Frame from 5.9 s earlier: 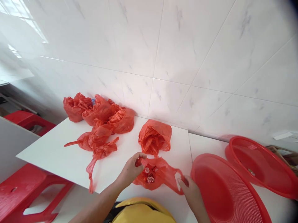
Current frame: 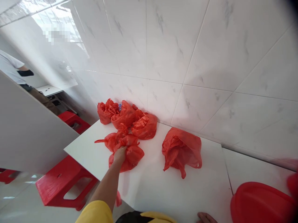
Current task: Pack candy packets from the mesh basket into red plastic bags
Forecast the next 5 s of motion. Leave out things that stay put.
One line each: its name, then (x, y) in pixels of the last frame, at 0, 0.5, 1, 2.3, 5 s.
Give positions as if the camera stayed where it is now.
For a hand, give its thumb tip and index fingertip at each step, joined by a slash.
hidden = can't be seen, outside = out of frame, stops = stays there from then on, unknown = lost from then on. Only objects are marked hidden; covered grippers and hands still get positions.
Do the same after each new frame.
red plastic bag: hidden hidden hidden (217, 151) (214, 203)

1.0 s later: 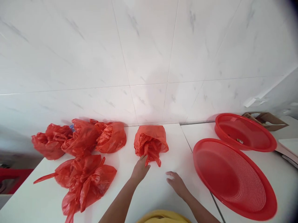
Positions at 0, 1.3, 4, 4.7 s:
red plastic bag: hidden (166, 135) (174, 177) (177, 186)
left hand: (149, 165)/(149, 155) (155, 182)/(149, 187) (158, 173)/(152, 159) (160, 176)/(153, 160)
right hand: (168, 179)/(167, 176) (189, 185)/(186, 171) unknown

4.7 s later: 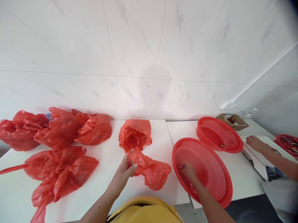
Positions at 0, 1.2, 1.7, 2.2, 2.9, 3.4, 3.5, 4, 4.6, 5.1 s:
red plastic bag: (152, 171) (152, 169) (153, 169) (148, 170) (151, 169) (146, 168) (146, 170) (142, 181) (143, 181) (140, 181)
handful of red candy packets: (182, 167) (143, 167) (143, 167) (143, 167) (141, 167) hidden hidden hidden hidden hidden
small red and gold candy packet: hidden (190, 184) (186, 169) (152, 167) hidden hidden hidden hidden hidden hidden
left hand: (137, 163)/(134, 150) (136, 167)/(135, 149) (137, 166)/(134, 150) (137, 167)/(135, 150) (133, 164)/(131, 148) (126, 163)/(128, 166) (128, 164)/(129, 167) (137, 170)/(139, 163) (138, 173)/(141, 170) (134, 166)/(134, 167)
right hand: (183, 164)/(183, 167) (189, 166)/(189, 166) (184, 162)/(186, 165) (160, 169)/(157, 165) (170, 168)/(174, 174) (165, 155)/(164, 157) (162, 152)/(161, 157) (140, 171)/(141, 170) (143, 163)/(143, 172) (146, 162)/(137, 166)

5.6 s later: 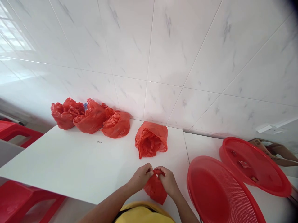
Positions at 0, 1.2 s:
red plastic bag: (156, 188) (152, 183)
left hand: (150, 173)/(150, 174) (151, 207)/(156, 174)
right hand: (159, 174)/(155, 171) (154, 201)/(158, 176)

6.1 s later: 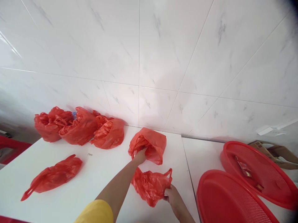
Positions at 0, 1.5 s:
red plastic bag: (150, 186) (156, 189)
left hand: (148, 156)/(149, 147) (162, 207)/(159, 180)
right hand: (162, 192)/(160, 187) (156, 200)/(154, 191)

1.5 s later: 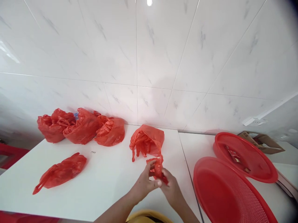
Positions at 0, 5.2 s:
red plastic bag: (157, 170) (155, 176)
left hand: (162, 181)/(159, 164) (135, 166)/(134, 161)
right hand: (157, 178)/(155, 173) (169, 191)/(167, 181)

